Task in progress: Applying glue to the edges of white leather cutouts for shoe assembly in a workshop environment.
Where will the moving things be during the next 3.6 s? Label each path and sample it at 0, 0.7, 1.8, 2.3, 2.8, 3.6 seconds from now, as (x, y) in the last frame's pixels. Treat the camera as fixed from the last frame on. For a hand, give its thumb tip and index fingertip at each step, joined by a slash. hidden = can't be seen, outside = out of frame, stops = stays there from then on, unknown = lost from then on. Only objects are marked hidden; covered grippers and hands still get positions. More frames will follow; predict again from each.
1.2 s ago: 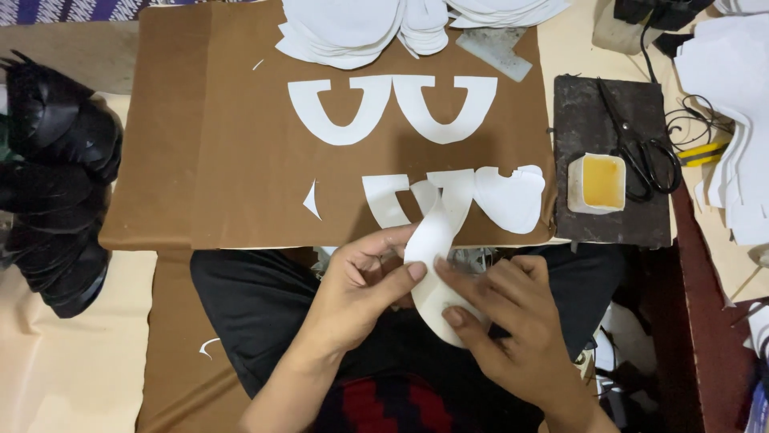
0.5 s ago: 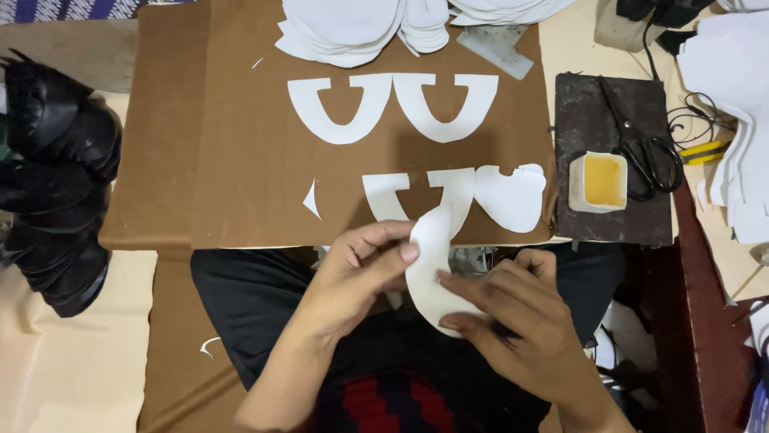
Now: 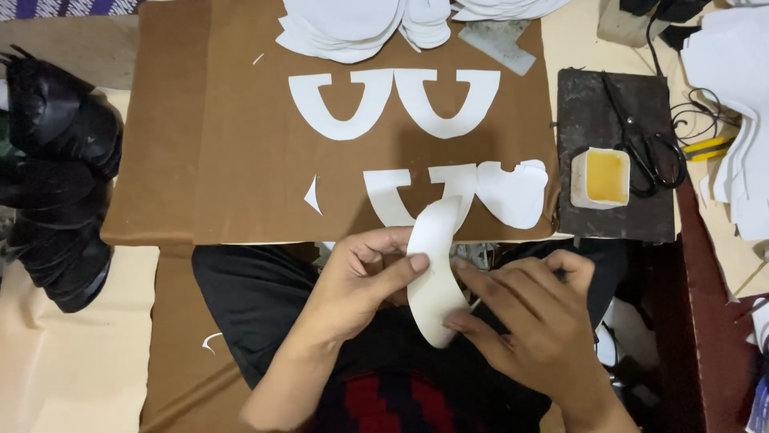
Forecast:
white U-shaped leather cutout: (434, 267) (433, 266) (426, 273) (406, 240) (393, 226) (429, 243)
left hand: (421, 265)/(437, 242) (428, 283)/(443, 254) (426, 279)/(439, 248) (396, 239)/(398, 205) (385, 238)/(390, 201) (423, 280)/(434, 235)
right hand: (440, 314)/(457, 264) (446, 329)/(444, 271) (454, 343)/(445, 282) (580, 269)/(557, 258) (583, 203)/(598, 188) (561, 304)/(488, 242)

